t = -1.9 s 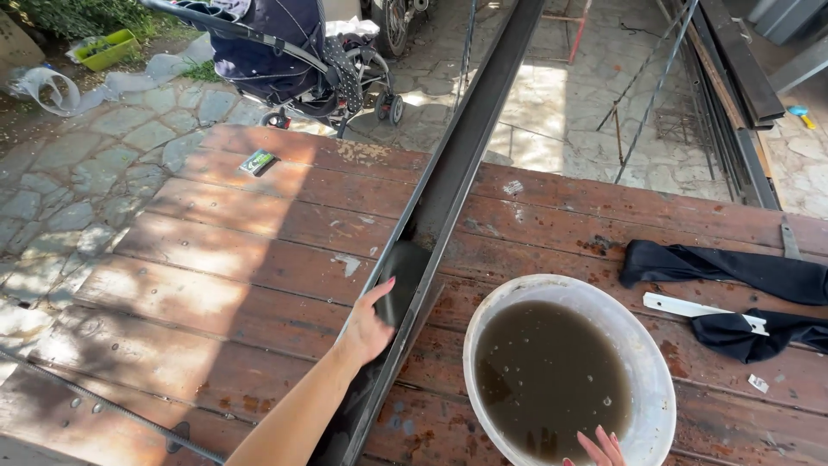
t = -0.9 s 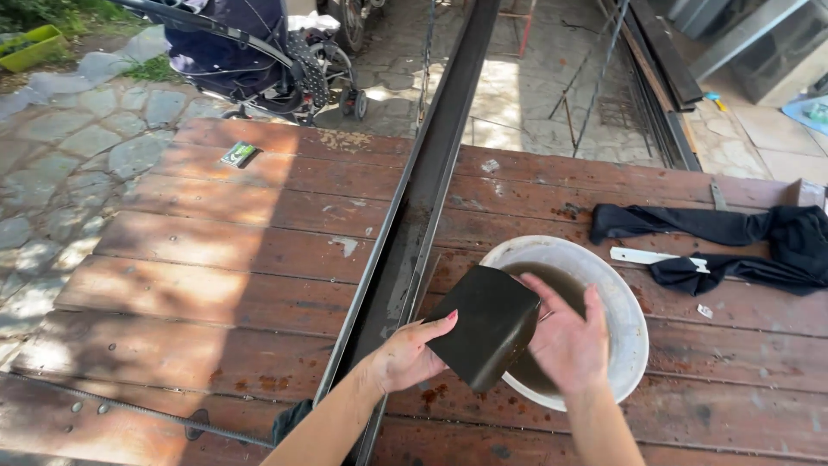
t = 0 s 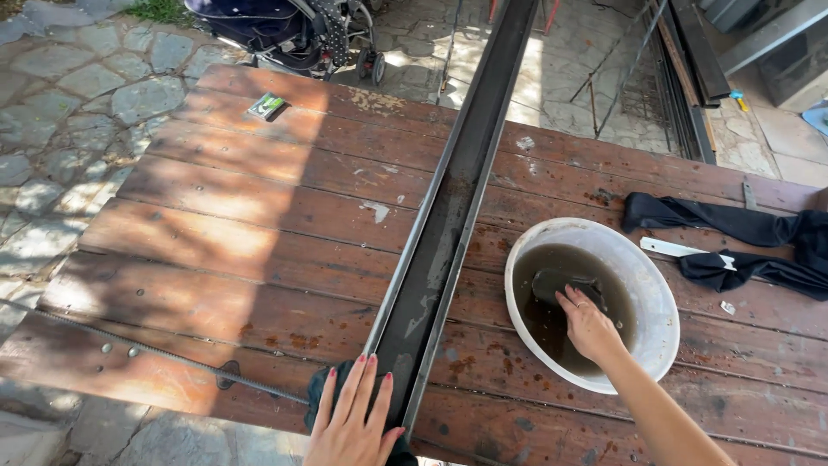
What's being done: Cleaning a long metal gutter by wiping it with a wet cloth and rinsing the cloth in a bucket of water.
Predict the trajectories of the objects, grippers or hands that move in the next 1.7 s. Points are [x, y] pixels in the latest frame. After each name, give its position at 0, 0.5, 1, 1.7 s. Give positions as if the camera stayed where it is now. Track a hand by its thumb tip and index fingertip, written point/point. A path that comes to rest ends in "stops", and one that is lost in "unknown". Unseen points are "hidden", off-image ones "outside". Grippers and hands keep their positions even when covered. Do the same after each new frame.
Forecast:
black abrasive sheet: [559, 287] [565, 229] [435, 271] [437, 262]
dark green cloth: [349, 408] [339, 424] [343, 426] [333, 435]
left hand: [407, 432]/[390, 373] [384, 436]/[341, 379] [381, 430]/[342, 378] [375, 432]/[341, 381]
right hand: [573, 318]/[559, 293] [573, 259]/[566, 239] [410, 316]/[408, 282] [406, 295]/[418, 256]

